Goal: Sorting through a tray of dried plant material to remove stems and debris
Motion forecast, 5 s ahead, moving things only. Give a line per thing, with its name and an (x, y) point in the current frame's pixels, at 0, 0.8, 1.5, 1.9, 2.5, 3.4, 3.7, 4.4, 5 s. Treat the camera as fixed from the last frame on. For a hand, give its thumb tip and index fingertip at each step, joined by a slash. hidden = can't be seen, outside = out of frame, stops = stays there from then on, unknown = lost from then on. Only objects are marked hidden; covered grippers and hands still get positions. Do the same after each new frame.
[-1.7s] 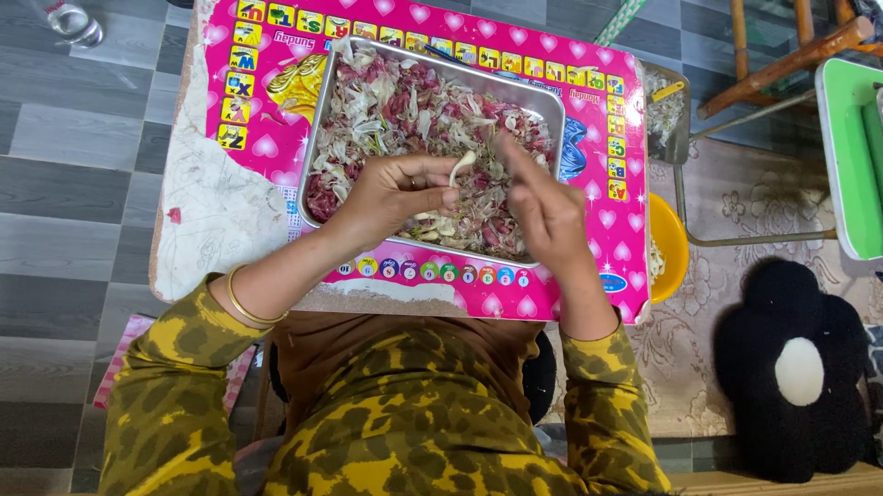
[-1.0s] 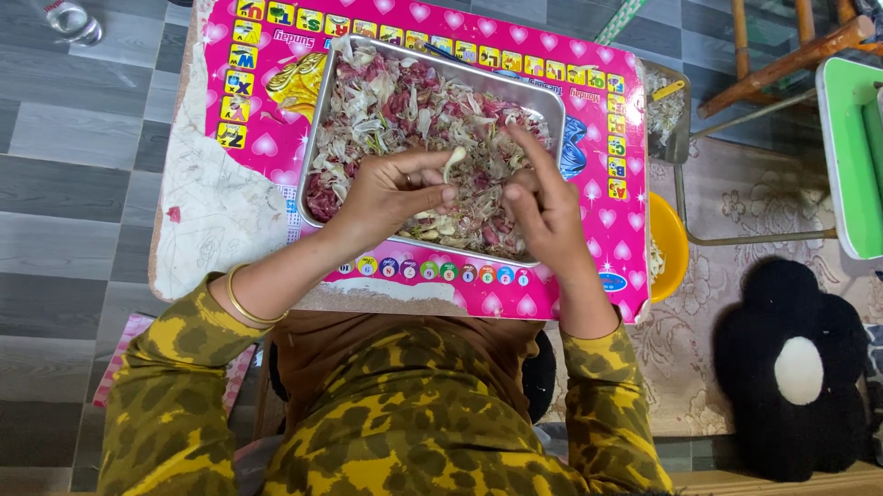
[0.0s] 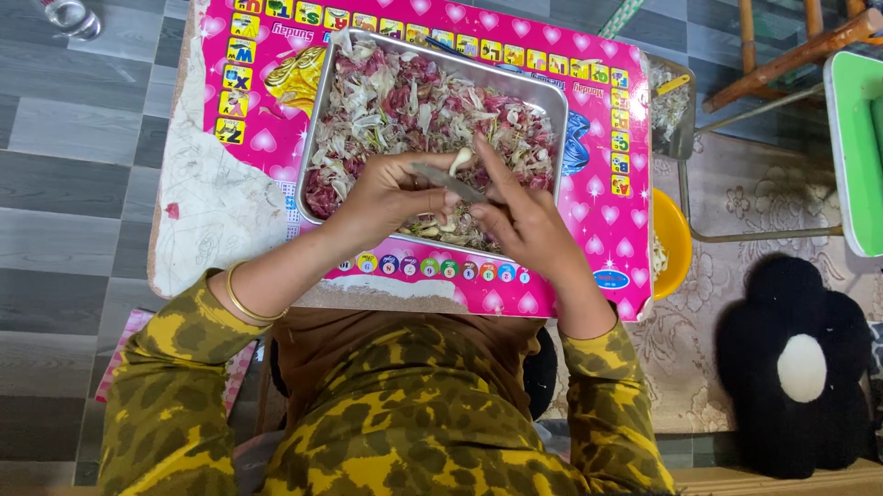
small knife with yellow handle: (480, 198) (475, 194) (473, 178) (480, 184) (501, 154) (478, 181) stops
pale garlic clove with stem: (459, 161) (456, 161) (447, 168) (454, 156) (448, 135) (448, 173) (444, 163) (400, 110) (405, 115)
left hand: (457, 203)/(466, 164) (454, 196)/(461, 172) (451, 188)/(455, 157) (447, 185)/(452, 162) (447, 174)/(450, 124) (443, 182)/(455, 167) (440, 172)/(450, 147) (402, 121)/(390, 100) (410, 127)/(398, 105)
right hand: (473, 210)/(476, 143) (476, 205)/(467, 158) (482, 195)/(464, 154) (483, 202)/(474, 148) (501, 169)/(505, 107) (483, 189)/(455, 156) (483, 183)/(458, 143) (466, 193)/(482, 138) (466, 194)/(487, 133)

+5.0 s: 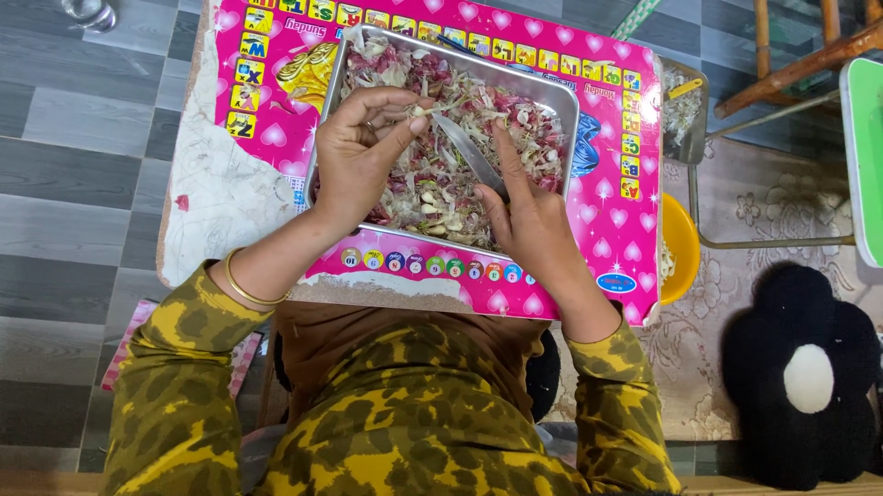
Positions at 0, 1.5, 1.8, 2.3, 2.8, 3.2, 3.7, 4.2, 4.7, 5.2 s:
small knife with yellow handle: (490, 176) (490, 175) (490, 175) (487, 175) (513, 159) (487, 186) (458, 172) (473, 180) (571, 167) (558, 169)
pale garlic clove with stem: (421, 112) (420, 111) (422, 111) (423, 114) (433, 131) (446, 137) (439, 138) (432, 138) hidden hidden
left hand: (424, 123)/(414, 101) (420, 120)/(415, 103) (421, 120)/(413, 101) (422, 125)/(417, 106) (429, 137)/(427, 117) (435, 147)/(438, 134) (436, 158)/(441, 159) (429, 147)/(422, 138) (427, 252)/(452, 230) (409, 276)/(435, 274)
right hand: (478, 193)/(502, 132) (477, 191)/(505, 134) (479, 191)/(507, 135) (477, 194)/(505, 136) (502, 172)/(533, 120) (498, 181)/(482, 150) (464, 187)/(450, 145) (479, 191)/(466, 146) (581, 155)/(551, 152) (570, 164)/(541, 158)

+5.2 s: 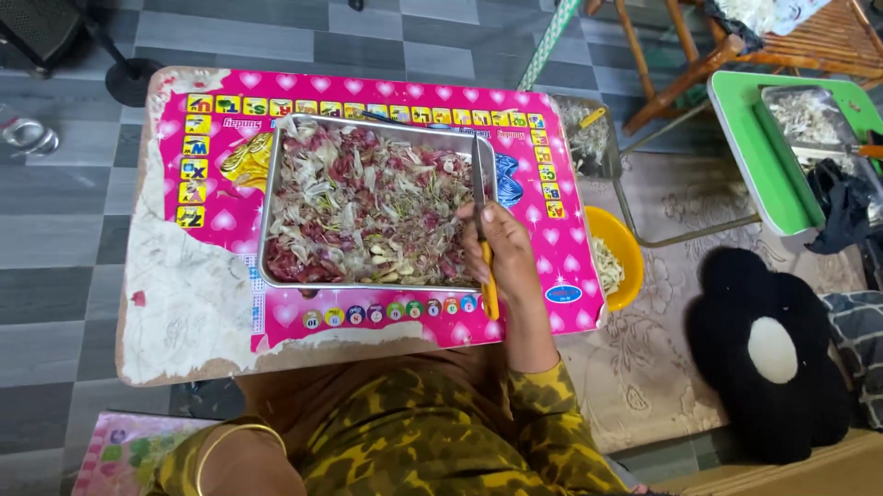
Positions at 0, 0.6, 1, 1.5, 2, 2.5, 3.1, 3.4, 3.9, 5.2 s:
small knife with yellow handle: (481, 218) (485, 223) (475, 228) (444, 272) (424, 277) (470, 260) (431, 276) (433, 273) (431, 274) (418, 263)
left hand: (354, 327)/(376, 321) (400, 244)/(413, 222) (388, 234)/(386, 211) (394, 257)/(392, 231) (397, 267)/(399, 258) (396, 262)/(398, 245) (397, 261)/(397, 243) stops
right hand: (489, 212)/(466, 211) (492, 215)/(468, 214) (477, 230)/(482, 214) (445, 285)/(455, 229) (427, 286)/(416, 240) (467, 255)/(463, 236) (430, 285)/(422, 236) (441, 273)/(421, 236) (439, 275)/(419, 242) (425, 275)/(402, 245)

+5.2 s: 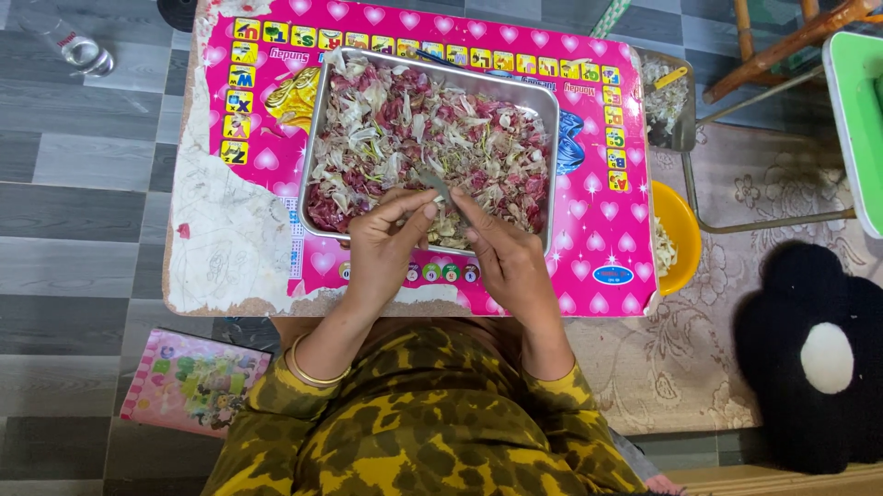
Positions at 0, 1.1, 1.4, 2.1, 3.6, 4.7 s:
small knife with yellow handle: (462, 216) (469, 197) (514, 184) (471, 231) (454, 215) (511, 191)
right hand: (468, 231)/(446, 195) (475, 221)/(465, 181) (513, 193)/(505, 187) (473, 240)/(465, 187) (467, 231)/(453, 197) (513, 192)/(516, 146)

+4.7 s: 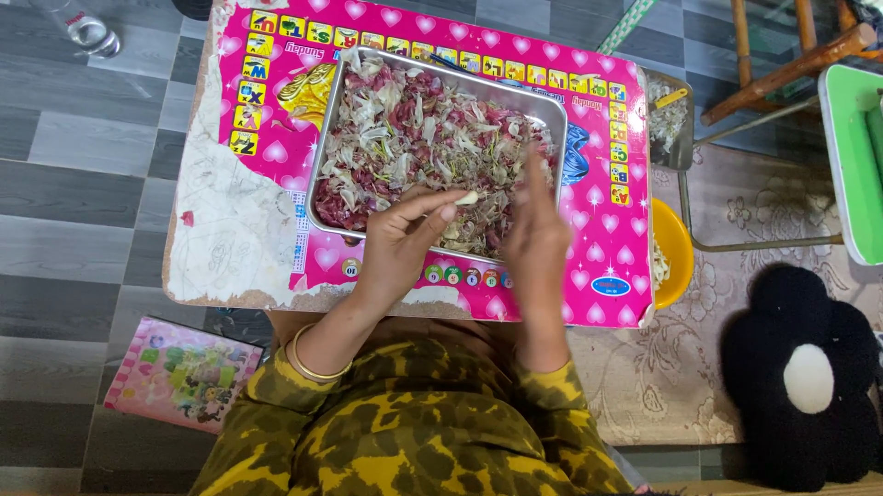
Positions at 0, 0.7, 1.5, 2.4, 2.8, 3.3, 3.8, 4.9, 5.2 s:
small knife with yellow handle: (523, 197) (501, 247) (481, 250) (488, 246) (493, 228) (506, 237) (553, 191) (476, 258) (477, 257)
pale garlic clove with stem: (466, 198) (469, 217) (462, 201) (458, 210) (457, 209) (456, 210) (457, 222) stops
left hand: (452, 212)/(462, 190) (444, 237)/(467, 220) (445, 239)/(463, 208) (434, 252)/(456, 221) (433, 249)/(458, 216) (435, 250)/(460, 212) (437, 256)/(468, 219) (434, 257)/(462, 243) (432, 253)/(461, 239)
right hand: (525, 198)/(531, 153) (511, 237)/(486, 193) (483, 266)/(487, 203) (492, 256)/(478, 201) (500, 246)/(484, 206) (502, 245)/(526, 183) (565, 202)/(559, 162) (471, 271)/(457, 213) (468, 269)/(453, 205)

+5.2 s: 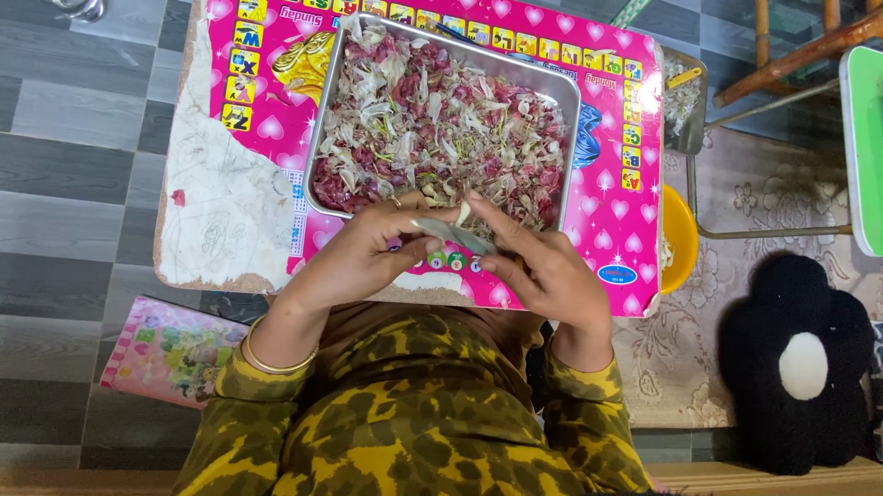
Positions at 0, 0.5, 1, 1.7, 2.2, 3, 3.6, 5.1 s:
small knife with yellow handle: (486, 248) (493, 239) (485, 214) (473, 196) (482, 197) (477, 204) (509, 155) (451, 187)
pale garlic clove with stem: (464, 212) (464, 202) (452, 208) (449, 198) (450, 167) (449, 179) (440, 183) hidden
left hand: (436, 241)/(467, 226) (438, 243)/(467, 209) (434, 243)/(454, 205) (428, 229)/(451, 189) (437, 213)/(455, 175) (443, 199)/(451, 185) (437, 202)/(444, 178) (420, 175)/(423, 162)
right hand: (475, 260)/(461, 191) (498, 252)/(478, 198) (491, 231)/(471, 201) (480, 216)/(462, 177) (483, 208)/(458, 158) (474, 213)/(453, 170) (514, 162)/(497, 149) (455, 196)/(428, 156)

